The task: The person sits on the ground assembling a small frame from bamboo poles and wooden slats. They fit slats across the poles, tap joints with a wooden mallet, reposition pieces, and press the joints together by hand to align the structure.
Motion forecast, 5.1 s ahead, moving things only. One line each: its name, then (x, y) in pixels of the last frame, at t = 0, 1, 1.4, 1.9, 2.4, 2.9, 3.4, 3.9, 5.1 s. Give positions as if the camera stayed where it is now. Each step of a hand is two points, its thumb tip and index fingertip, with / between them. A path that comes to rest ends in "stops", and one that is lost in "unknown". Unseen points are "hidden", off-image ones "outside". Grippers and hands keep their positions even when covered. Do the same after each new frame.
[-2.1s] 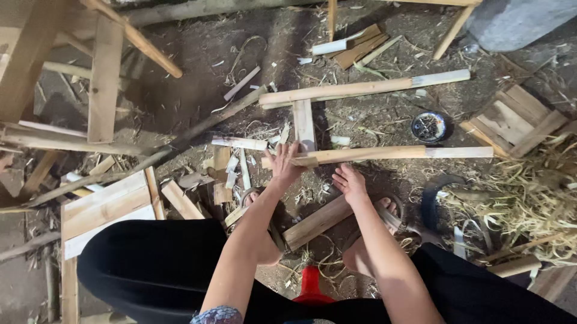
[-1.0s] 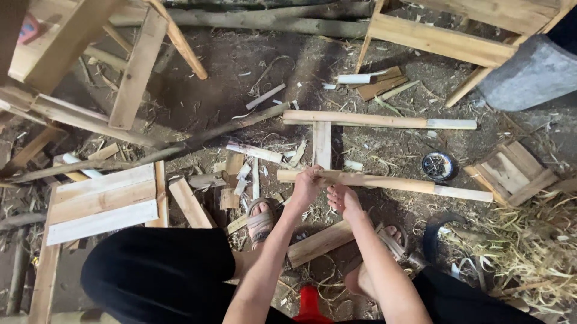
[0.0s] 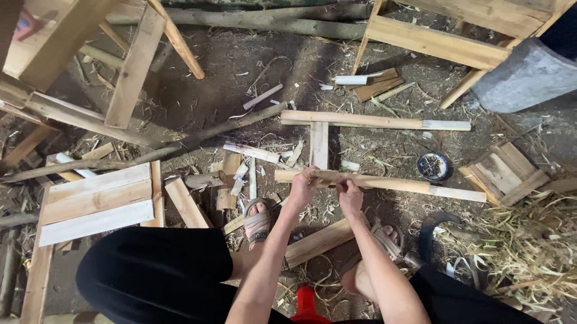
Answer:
pinkish H-shaped pole frame: (319, 146) (320, 147) (321, 148) (320, 145) (320, 117) (326, 124) stops
left hand: (327, 183)/(327, 177) (318, 180)/(318, 175) (317, 180)/(318, 177) (317, 180)/(319, 177) (314, 181)/(317, 179) (316, 182)/(318, 179) (314, 182)/(317, 180) (313, 182)/(316, 178) (315, 181)/(307, 173)
right hand: (336, 186)/(339, 186) (337, 183)/(331, 172) (342, 186)/(340, 176) (334, 175)/(339, 179) (343, 163)/(344, 158) (353, 171)/(353, 165) stops

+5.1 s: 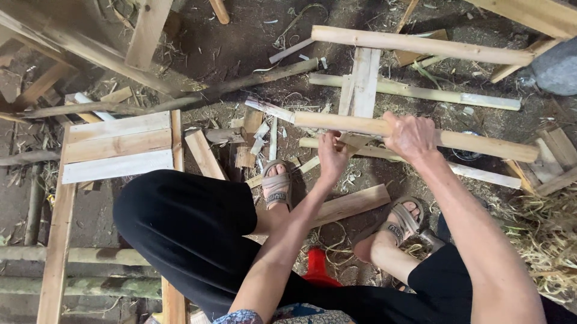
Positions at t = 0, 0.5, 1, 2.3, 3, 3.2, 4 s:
left hand: (346, 146)/(339, 137) (354, 143)/(342, 137) (353, 137)/(326, 137) (353, 135)/(354, 117) (349, 139)/(351, 116) (348, 139)/(351, 117) (353, 145)/(331, 127)

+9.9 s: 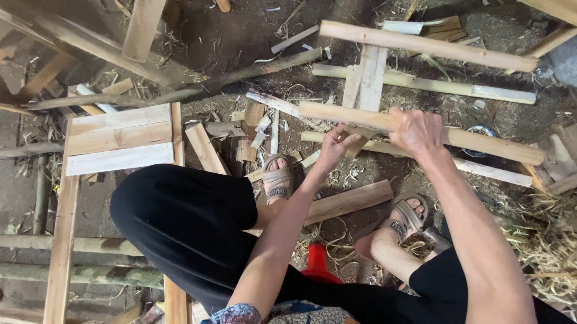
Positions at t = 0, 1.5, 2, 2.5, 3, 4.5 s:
pinkish H-shaped pole frame: (373, 78) (491, 53) (490, 47) (464, 44) (385, 57) (398, 31)
pale green H-shaped pole frame with notched ends: (352, 97) (354, 104) (358, 106) (346, 100) (342, 105) (343, 95)
flat tan wooden slat: (358, 140) (351, 173) stops
left hand: (362, 135)/(359, 131) (331, 142)/(337, 131) (339, 142)/(340, 135) (333, 115)/(326, 107) (330, 121)/(323, 104) (324, 111)/(318, 101)
right hand: (394, 131)/(396, 125) (527, 104)/(540, 72) (530, 96)/(541, 72) (508, 78)/(510, 56) (430, 52)/(423, 34) (433, 19)/(430, 5)

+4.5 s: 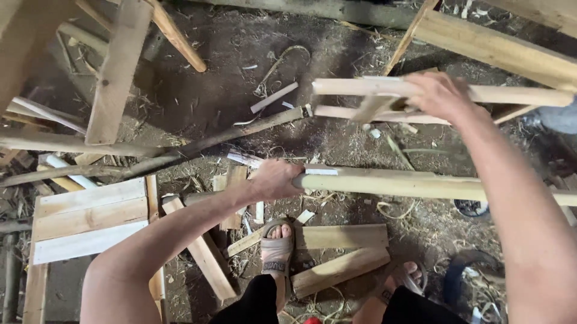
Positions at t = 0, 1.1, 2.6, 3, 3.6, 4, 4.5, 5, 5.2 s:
pale green H-shaped pole frame with notched ends: (323, 175) (322, 167) (321, 164) (318, 158) (316, 158) (318, 158) (320, 159) (331, 177) (358, 187)
small dark bowl of nails: (472, 204) (472, 204) (472, 204) (472, 204) (478, 199) (478, 198) (539, 234) hidden hidden
left hand: (303, 192)/(297, 180) (300, 177)/(299, 171) (298, 172)/(299, 166) (298, 171)/(296, 163) (302, 177)/(293, 163) (302, 177)/(291, 166) (302, 170)/(299, 162) (309, 188)/(312, 182) (336, 197)/(332, 189)
right hand: (409, 95)/(405, 79) (420, 101)/(418, 79) outside (516, 216)/(511, 206) (476, 194)/(512, 192) (465, 205)/(503, 197) (543, 202)/outside (496, 201)/(501, 186) (530, 221)/(534, 209)

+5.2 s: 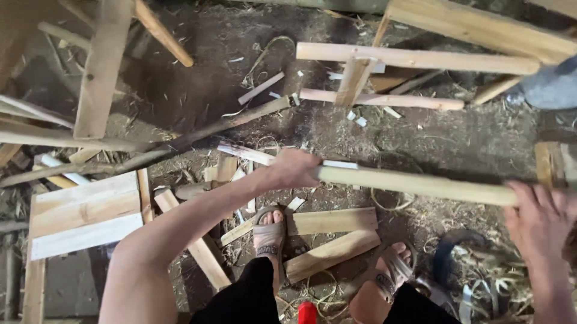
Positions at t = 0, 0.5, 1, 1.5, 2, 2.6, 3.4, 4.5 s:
pale green H-shaped pole frame with notched ends: (340, 169) (347, 160) (344, 155) (345, 152) (342, 153) (340, 153) (348, 153) (346, 161)
flat tan wooden slat: (332, 221) (332, 221) (332, 221) (328, 220) (447, 236) (486, 202) (412, 225) (412, 225)
left hand: (317, 180)/(314, 172) (315, 170)/(318, 162) (325, 173)/(317, 160) (326, 170)/(316, 159) (327, 170)/(317, 156) (323, 171)/(318, 156) (327, 170)/(321, 157) (319, 160)/(317, 163)
right hand: (508, 194)/(510, 182) (457, 198)/(471, 175) (397, 177)/(397, 162) (345, 228)/(342, 209) (428, 234)/(430, 237) (459, 209)/(461, 208) (347, 211)/(346, 199) (216, 214)/(200, 199)

